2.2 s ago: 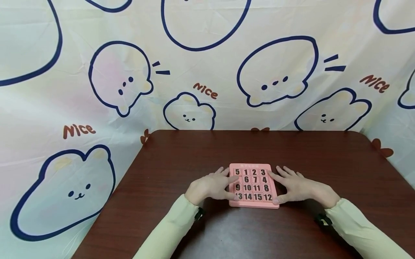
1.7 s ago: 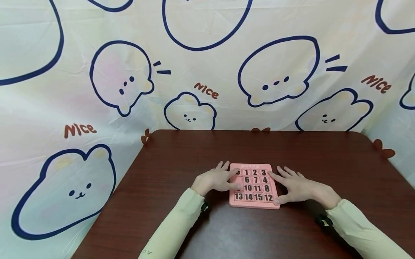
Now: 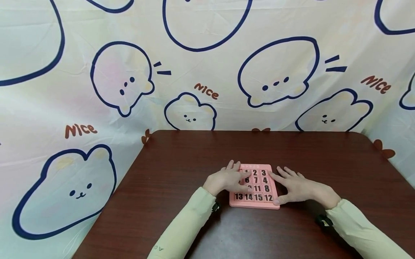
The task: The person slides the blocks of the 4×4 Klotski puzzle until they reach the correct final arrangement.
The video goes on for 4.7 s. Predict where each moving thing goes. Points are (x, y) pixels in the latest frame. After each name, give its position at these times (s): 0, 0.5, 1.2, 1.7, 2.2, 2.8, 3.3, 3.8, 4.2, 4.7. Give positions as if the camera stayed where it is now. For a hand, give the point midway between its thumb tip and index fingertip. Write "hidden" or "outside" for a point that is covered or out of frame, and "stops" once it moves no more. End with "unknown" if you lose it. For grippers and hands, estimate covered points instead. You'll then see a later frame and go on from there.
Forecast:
pink number 2 tile: (255, 173) (255, 173) (255, 173) (253, 172) (251, 172) (247, 172) hidden hidden hidden (246, 172)
pink number 3 tile: (263, 173) (263, 173) (263, 173) (263, 173) (263, 173) (263, 173) (263, 173) (263, 172) (259, 172) (254, 173)

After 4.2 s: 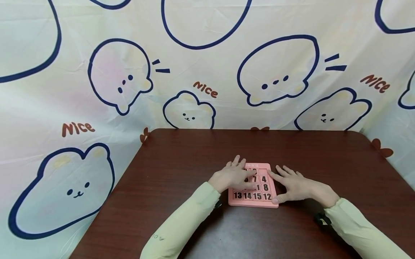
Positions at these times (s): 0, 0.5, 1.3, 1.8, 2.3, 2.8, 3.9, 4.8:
pink number 4 tile: (264, 179) (264, 179) (264, 178) (262, 171) stops
pink number 8 tile: (266, 188) (266, 188) (266, 188) (266, 188) (266, 187) (266, 186) (264, 178) (264, 179)

